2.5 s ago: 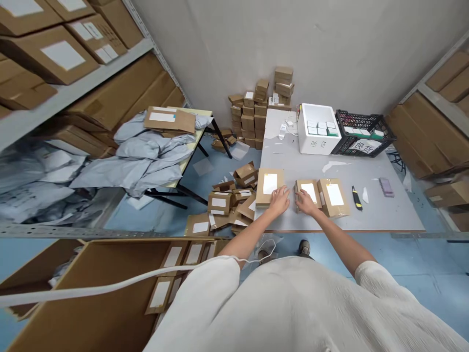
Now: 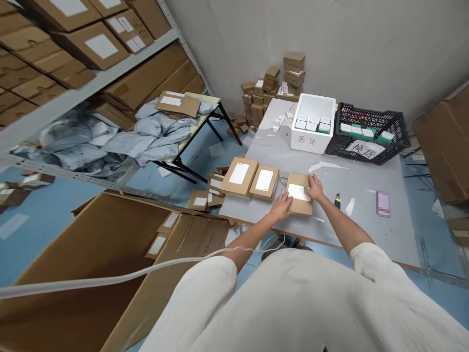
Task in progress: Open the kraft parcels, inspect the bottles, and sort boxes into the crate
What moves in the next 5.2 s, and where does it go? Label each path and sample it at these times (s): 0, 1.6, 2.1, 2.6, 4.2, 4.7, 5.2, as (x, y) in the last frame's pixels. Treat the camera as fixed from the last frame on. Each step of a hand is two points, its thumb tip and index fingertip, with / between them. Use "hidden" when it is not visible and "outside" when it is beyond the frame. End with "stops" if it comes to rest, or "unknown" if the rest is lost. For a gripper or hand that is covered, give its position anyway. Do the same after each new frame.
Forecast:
long taped kraft box: (298, 194) (317, 200) (319, 192) (318, 193) (314, 201) (322, 193) (322, 196)
left hand: (290, 213)/(293, 198) (309, 188)/(303, 179) (302, 191)/(299, 184) (305, 193)/(302, 175) (304, 196)/(298, 182) (308, 188)/(302, 179) (312, 200)/(316, 192)
right hand: (305, 189)/(309, 176) (333, 194)/(337, 190) (336, 199)/(339, 195) (334, 201)/(343, 184) (329, 202)/(335, 192) (342, 198)/(347, 192) (338, 206)/(338, 199)

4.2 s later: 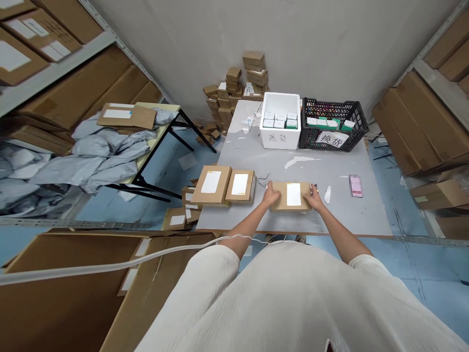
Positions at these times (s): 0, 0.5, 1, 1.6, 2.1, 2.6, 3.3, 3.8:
long taped kraft box: (291, 196) (297, 186) (297, 189) (283, 183) (285, 183) (297, 184) (281, 183) (291, 191)
left hand: (279, 193)/(272, 180) (281, 185)/(275, 176) (287, 195)/(290, 187) (296, 190)/(298, 181) (281, 188)/(283, 179) (292, 191)/(295, 182) (281, 185)/(275, 176) (274, 193)/(276, 190)
right hand: (304, 194)/(309, 184) (314, 188)/(319, 181) (312, 196)/(312, 190) (300, 190)/(297, 184) (298, 188)/(302, 179) (313, 188)/(314, 179) (296, 193)/(298, 193) (308, 193)/(308, 192)

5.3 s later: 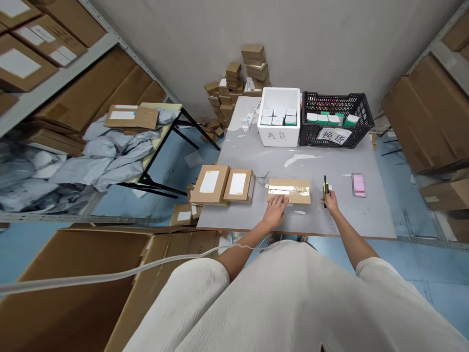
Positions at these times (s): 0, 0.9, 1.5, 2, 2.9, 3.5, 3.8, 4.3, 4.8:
long taped kraft box: (289, 192) (278, 193) (279, 193) (282, 193) (288, 191) stops
black and yellow utility knife: (325, 191) (165, 218) (161, 221) (185, 222) (329, 201) (357, 201) (356, 198) (353, 202) (354, 210)
left hand: (281, 212)/(289, 198) (271, 213)/(276, 196) (272, 213)/(276, 197) (272, 213)/(277, 197) (288, 206)/(292, 194) (298, 205)/(301, 194) stops
right hand: (323, 190)/(325, 192) (279, 194)/(278, 191) (278, 194)/(278, 193) (292, 193)/(293, 194) (334, 195)/(333, 195) (329, 195)/(325, 193) (325, 189)/(320, 189) (325, 196)/(322, 196) (325, 202)/(323, 203)

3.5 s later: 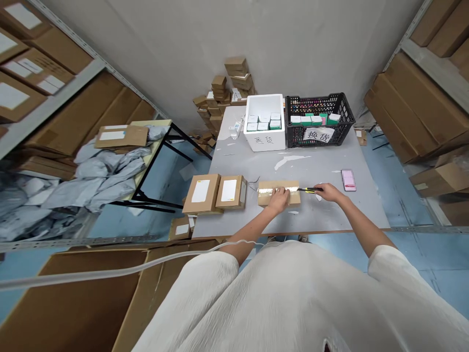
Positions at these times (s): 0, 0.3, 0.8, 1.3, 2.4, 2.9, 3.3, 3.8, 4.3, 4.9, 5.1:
black and yellow utility knife: (311, 190) (307, 187) (309, 191) (312, 198) (314, 209) (308, 195) (306, 199) (306, 195) (302, 183) (290, 182) (296, 185)
left hand: (287, 204)/(289, 194) (287, 205)/(290, 193) (287, 205)/(290, 194) (287, 205)/(289, 194) (286, 206)/(289, 194) (284, 193)/(288, 184) (284, 191)/(288, 184) (282, 191)/(287, 181) (286, 197)/(285, 187) (273, 199)/(274, 189) (274, 195)/(276, 188)
right hand: (316, 192)/(312, 190) (311, 187)/(307, 187) (312, 193)/(309, 194) (312, 199)/(311, 200) (308, 208)/(310, 209) (311, 197)/(311, 197) (311, 203)/(306, 196) (309, 198)/(306, 191) (304, 189)/(305, 182) (292, 187)/(292, 183) (298, 190)/(298, 185)

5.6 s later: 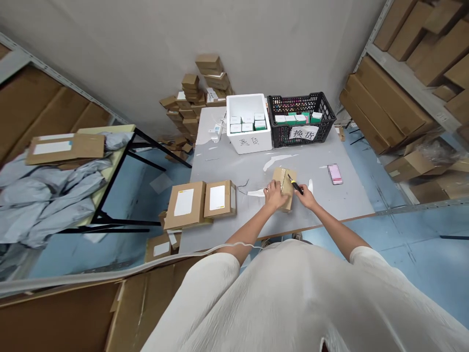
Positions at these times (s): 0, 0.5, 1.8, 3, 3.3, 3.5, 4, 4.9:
long taped kraft box: (283, 188) (278, 189) (275, 194) (273, 192) (273, 191) (273, 192) (274, 191) (277, 190)
black and yellow utility knife: (296, 186) (298, 181) (303, 190) (306, 191) (304, 195) (304, 192) (308, 186) (314, 190)
left hand: (286, 193)/(281, 183) (276, 204)/(287, 188) (280, 205)/(285, 194) (279, 191)/(284, 183) (278, 193)/(285, 179) (278, 193)/(284, 179) (280, 193)/(285, 180) (275, 202)/(263, 190)
right hand: (294, 191)/(296, 188) (297, 185)/(298, 183) (306, 191)/(305, 192) (308, 192)/(305, 191) (306, 199)/(303, 193) (305, 197)/(301, 191) (310, 191)/(309, 184) (315, 195)/(317, 192)

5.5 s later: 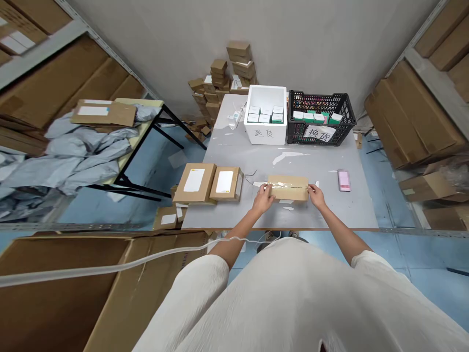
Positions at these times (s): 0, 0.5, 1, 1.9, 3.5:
left hand: (273, 196)/(272, 185) (268, 199)/(266, 186) (268, 198)/(267, 186) (270, 203)/(273, 190) (268, 203)/(268, 173)
right hand: (307, 186)/(305, 185) (304, 188)/(305, 188) (303, 175)/(302, 173) (300, 187)/(302, 171) unknown

